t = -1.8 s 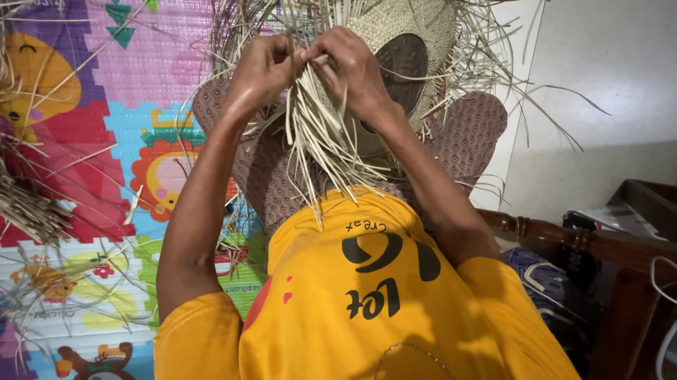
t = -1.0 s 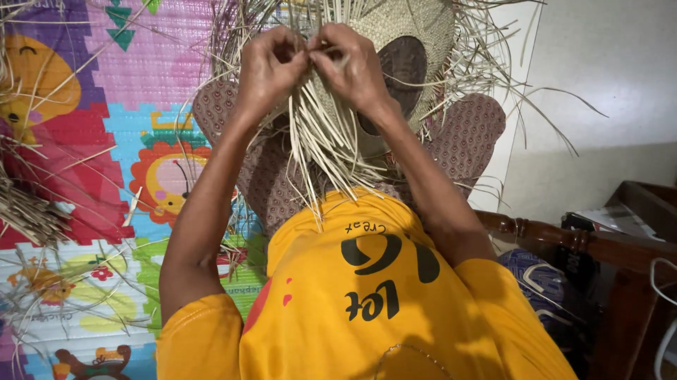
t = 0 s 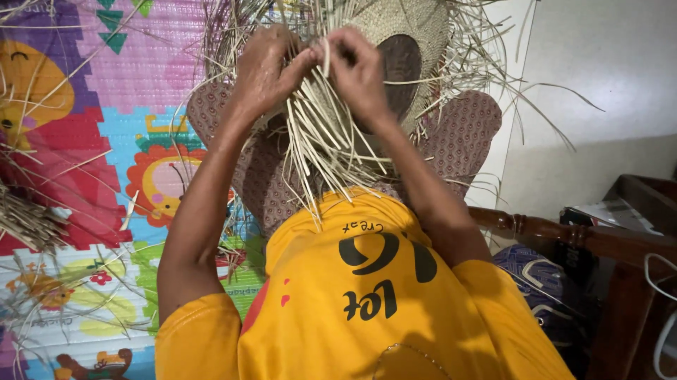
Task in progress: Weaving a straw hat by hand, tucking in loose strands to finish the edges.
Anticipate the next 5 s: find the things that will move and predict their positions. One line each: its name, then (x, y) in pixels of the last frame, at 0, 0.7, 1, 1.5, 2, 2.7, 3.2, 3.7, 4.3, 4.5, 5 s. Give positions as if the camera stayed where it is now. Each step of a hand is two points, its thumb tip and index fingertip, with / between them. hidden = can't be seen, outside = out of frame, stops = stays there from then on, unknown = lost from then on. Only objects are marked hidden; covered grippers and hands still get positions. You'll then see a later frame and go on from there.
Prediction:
partly woven straw hat: (368, 63) (368, 62) (366, 63) (364, 68) (369, 66) (385, 64) (380, 75) (369, 68) (357, 63) (358, 57) (369, 61)
left hand: (310, 52)/(300, 57) (329, 44)/(318, 51) (326, 50)/(317, 49) (319, 40)/(303, 15) (328, 48)/(321, 58) (303, 98)/(303, 90) (315, 119)/(310, 110) (317, 124)/(311, 125) (301, 105)/(291, 116) (300, 104)/(291, 114) (234, 51)/(236, 35)
right hand: (321, 45)/(323, 54) (330, 76)/(338, 54) (330, 89)/(335, 76) (331, 87)/(333, 94) (332, 67)/(333, 58) (325, 83)/(322, 63) (318, 119)/(319, 93) (351, 89)/(349, 88) (471, 28)/(496, 10) (346, 81)/(339, 64) (366, 58)/(357, 47)

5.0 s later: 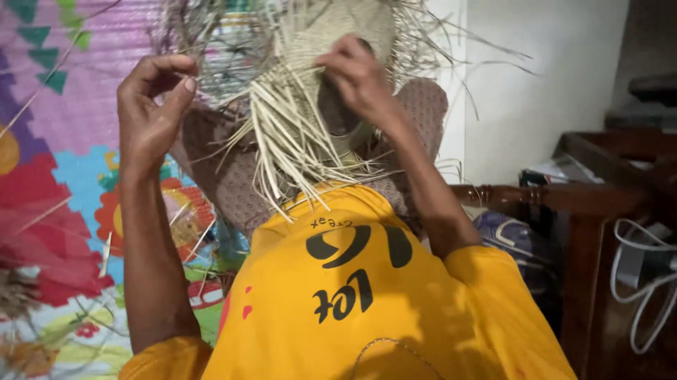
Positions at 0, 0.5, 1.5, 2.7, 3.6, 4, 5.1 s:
left hand: (197, 83)/(196, 68) (252, 72)/(250, 82) (228, 93)/(218, 108) (206, 66)/(197, 47) (247, 70)/(248, 80) (251, 68)/(248, 79) (251, 66)/(249, 78)
right hand: (324, 69)/(315, 61) (287, 74)/(283, 75) (271, 70)/(277, 69) (274, 64)/(272, 71) (316, 30)/(313, 32) (325, 48)/(316, 45) (271, 75)/(267, 68)

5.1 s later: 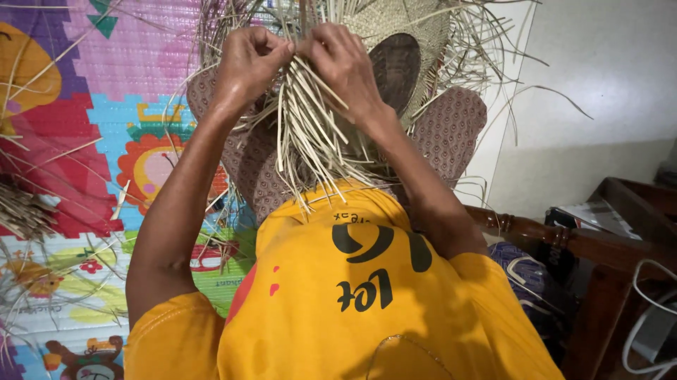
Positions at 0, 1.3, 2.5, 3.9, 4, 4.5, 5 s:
partly woven straw hat: (366, 63) (365, 63) (366, 66) (368, 66) (368, 68) (363, 81) (366, 96)
right hand: (309, 58)/(306, 50) (294, 66)/(292, 61) (296, 45)/(297, 43) (323, 55)/(332, 53) (319, 68)/(325, 66) (349, 111)/(352, 113) (390, 157)/(391, 165)

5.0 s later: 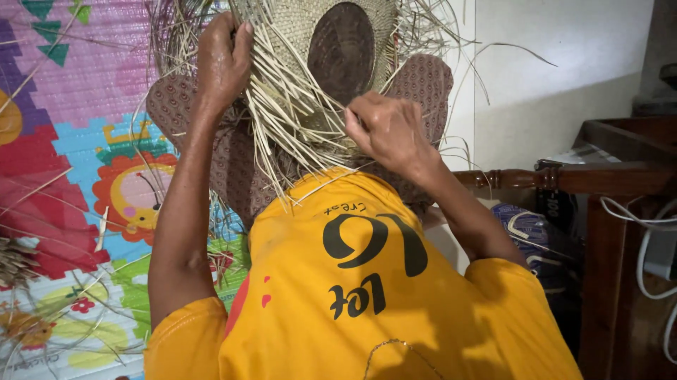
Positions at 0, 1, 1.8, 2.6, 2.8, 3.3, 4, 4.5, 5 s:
partly woven straw hat: (319, 55) (303, 31) (310, 34) (316, 33) (316, 31) (314, 25) (315, 19) (310, 19) (311, 24)
left hand: (246, 24)/(239, 42) (247, 24)/(245, 40) (247, 24)/(247, 34) (269, 2)/(263, 25) (269, 7)/(253, 14) (267, 14)/(240, 21) (263, 12)/(253, 4) (243, 8)/(248, 23) (212, 7)/(221, 23)
right hand: (354, 108)/(358, 118) (348, 54)/(352, 59) (344, 84)/(354, 94) (275, 77)/(269, 75) (269, 82)/(269, 76) (300, 13)/(292, 4) (265, 16)/(260, 15) (157, 69)/(148, 60) (208, 37)/(188, 4)

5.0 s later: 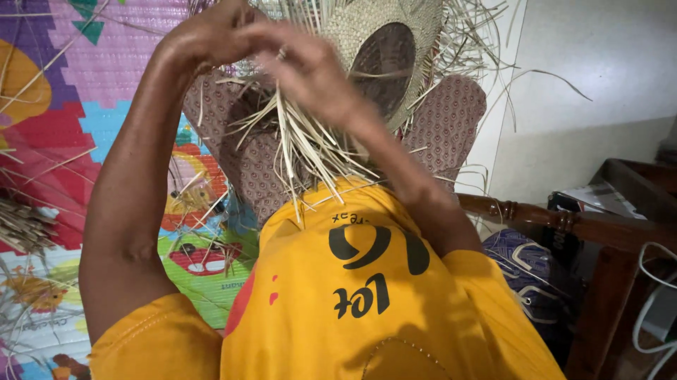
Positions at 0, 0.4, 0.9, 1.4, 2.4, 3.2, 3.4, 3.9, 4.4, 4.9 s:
left hand: (261, 29)/(267, 44) (279, 49)/(280, 52) (286, 42)/(285, 54) (279, 38)/(268, 9) (285, 47)/(265, 18) (281, 45)/(278, 28) (280, 48)/(275, 26) (284, 46)/(280, 25) (288, 41)/(284, 47) (283, 40)/(281, 46)
right hand: (257, 68)/(244, 40) (291, 38)/(300, 37) (288, 40)/(298, 40) (295, 38)/(299, 36) (278, 40)/(283, 37) (281, 29)/(287, 24) (286, 44)/(289, 45) (283, 28)/(283, 18) (292, 51)/(290, 50) (283, 26)/(287, 22)

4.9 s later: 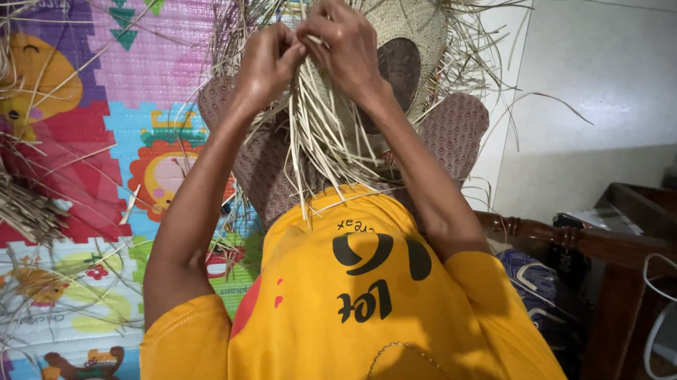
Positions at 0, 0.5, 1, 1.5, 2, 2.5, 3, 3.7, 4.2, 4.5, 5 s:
left hand: (299, 46)/(296, 52) (298, 49)/(297, 46) (298, 44)/(292, 49) (307, 48)/(302, 53) (304, 49)/(299, 52) (302, 47)/(296, 49) (306, 52)/(291, 51) (307, 44)/(294, 53) (310, 48)/(310, 47) (307, 43)/(306, 47) (312, 50)/(316, 51)
right hand: (299, 32)/(303, 29) (308, 36)/(308, 33) (308, 43)/(310, 43) (320, 32)/(322, 38) outside/(338, 13) (330, 106)/(312, 60) (371, 49)/(373, 13) (316, 66)/(314, 55) (310, 23)/(315, 7) (336, 36)/(326, 36) (321, 25)/(317, 15)

